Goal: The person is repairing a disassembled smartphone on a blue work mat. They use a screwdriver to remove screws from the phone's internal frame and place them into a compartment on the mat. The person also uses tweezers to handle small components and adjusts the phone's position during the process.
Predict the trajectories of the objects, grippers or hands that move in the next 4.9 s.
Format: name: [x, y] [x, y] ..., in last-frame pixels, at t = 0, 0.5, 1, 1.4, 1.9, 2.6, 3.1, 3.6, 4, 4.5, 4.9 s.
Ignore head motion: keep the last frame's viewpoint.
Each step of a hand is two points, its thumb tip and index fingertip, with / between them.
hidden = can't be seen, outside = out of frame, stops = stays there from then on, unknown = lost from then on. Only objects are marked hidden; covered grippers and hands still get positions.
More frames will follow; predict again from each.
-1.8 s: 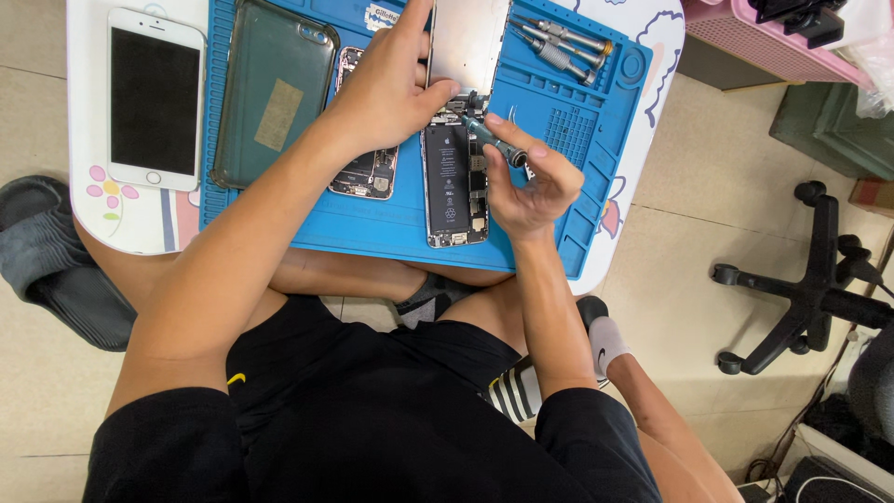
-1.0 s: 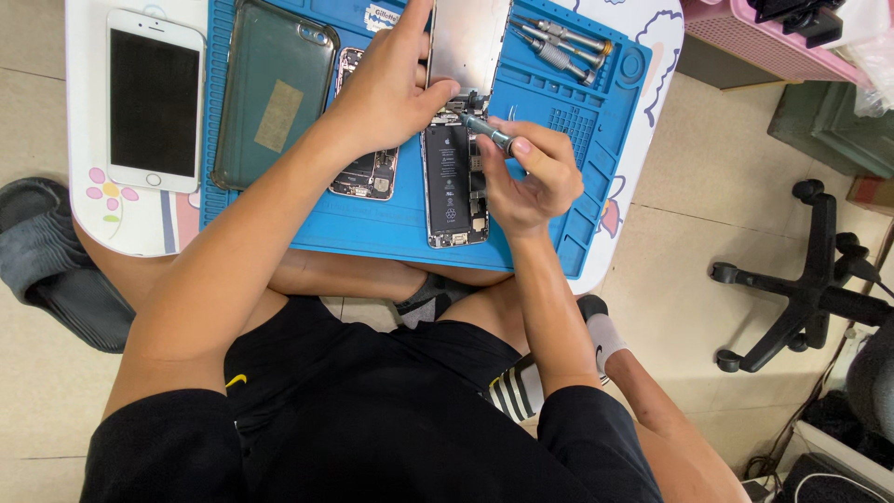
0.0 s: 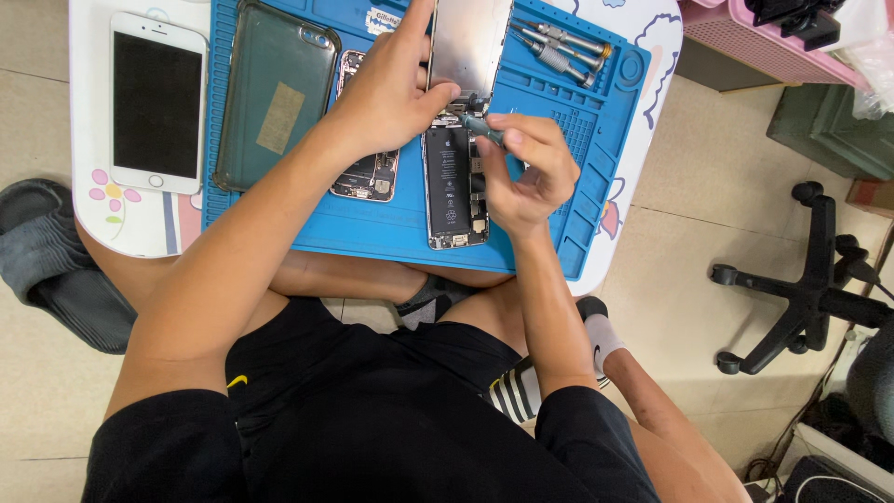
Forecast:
light blue precision screwdriver: [486, 130] [483, 129] [487, 128] [491, 126] [526, 130] [536, 125] [527, 134] [518, 129] [506, 129] [507, 131] [530, 125]
left hand: [455, 84]/outside [455, 85]/outside [455, 84]/outside [452, 84]/outside [456, 85]/outside [463, 101]/outside [459, 98]/outside [460, 98]/[458, 3] [461, 98]/[460, 5] [459, 92]/outside [459, 91]/outside
right hand: [487, 136]/[508, 140] [486, 136]/[501, 136] [494, 133]/[508, 132] [483, 130]/[513, 134] [535, 132]/[565, 107] [547, 130]/[578, 112] [542, 136]/[564, 119] [532, 134]/[555, 130] [519, 138]/[543, 133] [522, 139]/[546, 135] [548, 131]/[573, 128]

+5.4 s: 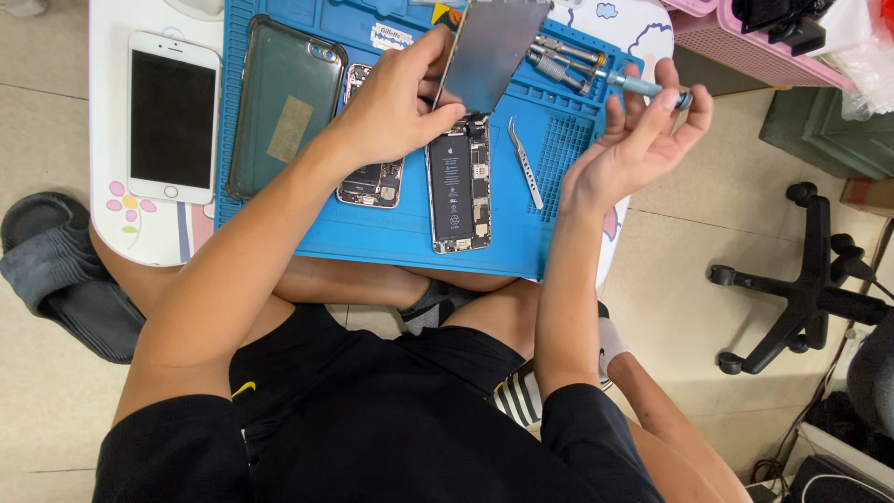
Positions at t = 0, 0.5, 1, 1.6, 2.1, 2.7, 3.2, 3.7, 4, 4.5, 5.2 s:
light blue precision screwdriver: [643, 88] [510, 17] [506, 19] [511, 30] [517, 29] [527, 28] [524, 29] [539, 30] stops
white phone display panel: [489, 56] [489, 173] [481, 182] [471, 190] [460, 193] [458, 185] stops
left hand: [461, 106]/[462, 68] [441, 148]/[447, 147] [425, 146]/[450, 150] [427, 162]/[453, 150] [407, 169]/[454, 174] [443, 81]/[453, 56] [461, 57]/[452, 35] [460, 52]/[449, 35] [453, 47]/[449, 29] [447, 14]/[438, 3] [457, 50]/[437, 43]
right hand: [669, 98]/[691, 87] [539, 5]/outside [532, 14]/outside [537, 23]/[555, 7] [545, 23]/[563, 4] [553, 21]/[570, 3] [550, 21]/[567, 3] [570, 18]/[587, 5] stops

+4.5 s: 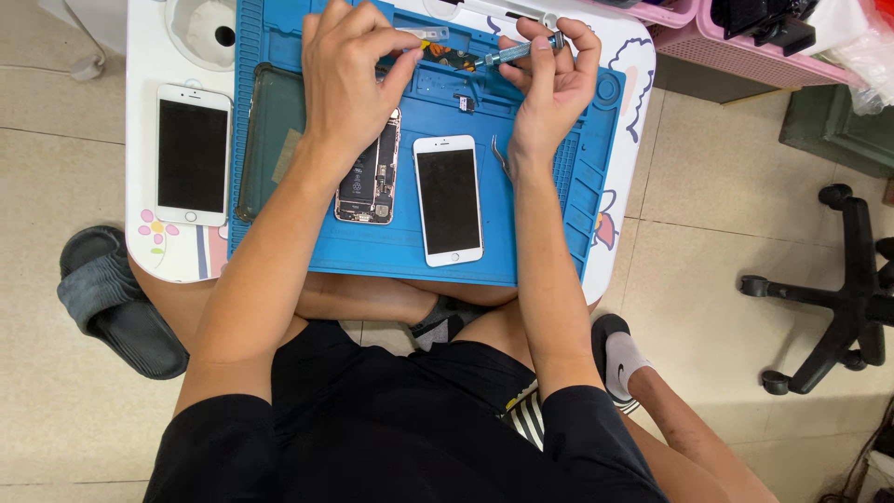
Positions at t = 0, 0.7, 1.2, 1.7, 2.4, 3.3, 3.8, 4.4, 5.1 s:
light blue precision screwdriver: [517, 52] [516, 53] [513, 53] [517, 52] [528, 50] [550, 55] [570, 118] [488, 155] [459, 156]
white phone display panel: [448, 200] [448, 200] [450, 201] [452, 201] [486, 142] [452, 73] [444, 73] stops
left hand: [424, 46]/[416, 37] [434, 75]/[416, 71] [408, 251]/[491, 204] [422, 247]/[478, 222] [463, 173]/[514, 119] [441, 96]/[446, 67] [445, 127]/[435, 58] [443, 114]/[435, 43] [440, 116]/[428, 65]
right hand: [543, 40]/[558, 25] [543, 41]/[559, 26] [538, 41]/[553, 27] [540, 40]/[555, 27] [556, 37]/[571, 27] [583, 46]/[603, 20] [598, 108]/[620, 85] [469, 139]/[463, 132] [451, 143]/[452, 140]

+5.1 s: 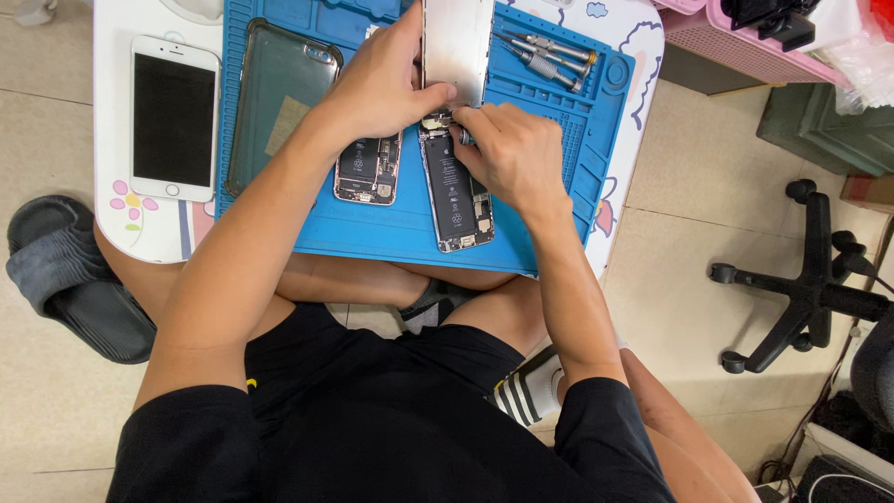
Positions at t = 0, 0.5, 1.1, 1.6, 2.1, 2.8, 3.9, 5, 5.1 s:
light blue precision screwdriver: [468, 137] [469, 136] [510, 127] [547, 127] [576, 118] [529, 115] [492, 141] [474, 149] [474, 149]
left hand: [449, 92]/[439, 36] [450, 94]/[440, 39] [450, 94]/[446, 29] [451, 93]/[443, 22] [452, 94]/[442, 14] [452, 95]/[442, 19] [451, 93]/[441, 23] [449, 93]/[435, 32] [450, 96]/[436, 34]
right hand: [459, 122]/[461, 120] [463, 118]/[463, 126] [510, 132]/[491, 116] [554, 123]/[580, 117] [561, 119]/[585, 102] [532, 113]/[545, 105] [478, 148]/[526, 151] [462, 158]/[505, 172] [462, 154]/[503, 169]

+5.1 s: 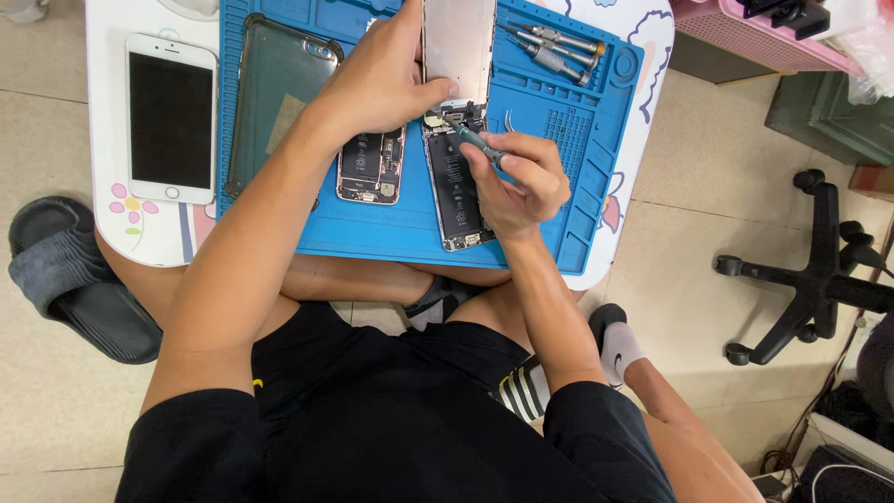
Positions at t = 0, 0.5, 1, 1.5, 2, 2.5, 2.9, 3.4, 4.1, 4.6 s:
light blue precision screwdriver: [479, 145] [473, 139] [470, 141] [472, 135] [471, 132] [465, 140] [466, 142] [467, 137] [532, 119] [548, 115]
right hand: [467, 150]/[509, 167] [464, 144]/[498, 152] [463, 145]/[492, 157] [470, 139]/[497, 147] [474, 137]/[493, 142] [476, 146]/[490, 153] [476, 146]/[495, 149] [474, 147]/[490, 149] [548, 127]/[583, 105] [577, 116]/[608, 91]

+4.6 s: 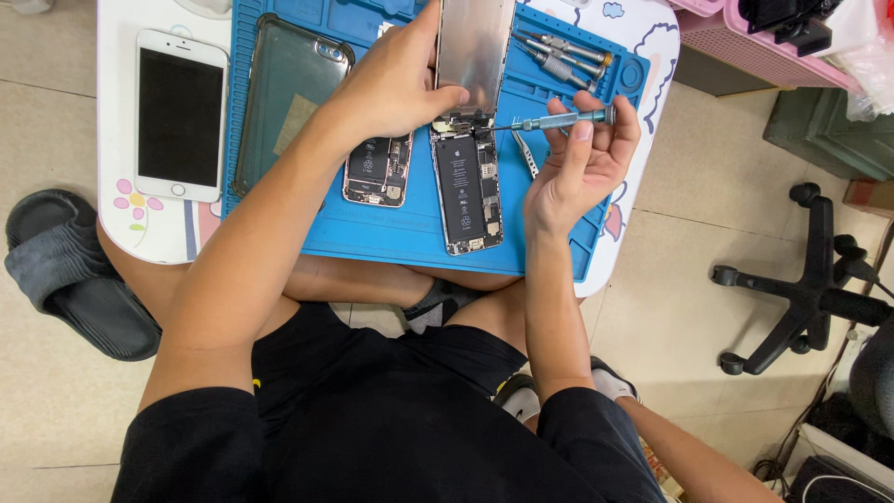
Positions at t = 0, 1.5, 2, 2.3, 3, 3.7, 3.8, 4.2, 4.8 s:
light blue precision screwdriver: [556, 122] [621, 116] [609, 106] [591, 41] [528, 22] [563, 26] [565, 27] [571, 31] [562, 56]
white phone display panel: [474, 53] [466, 187] stops
left hand: [467, 97]/[456, 22] [452, 161]/[459, 168] [440, 181]/[467, 168] [460, 58]/[454, 31] [468, 47]/[457, 41] [449, 25]/[449, 21] [441, 15]/[443, 12] [451, 14]/[444, 12] [455, 4]/outside
right hand: [586, 124]/[617, 100] [645, 128]/[668, 110] [636, 116]/[661, 95] [621, 45]/[651, 18] [547, 23]/outside [591, 28]/[620, 4] [593, 30]/[624, 5] [601, 31]/[630, 7] [582, 39]/[609, 15]

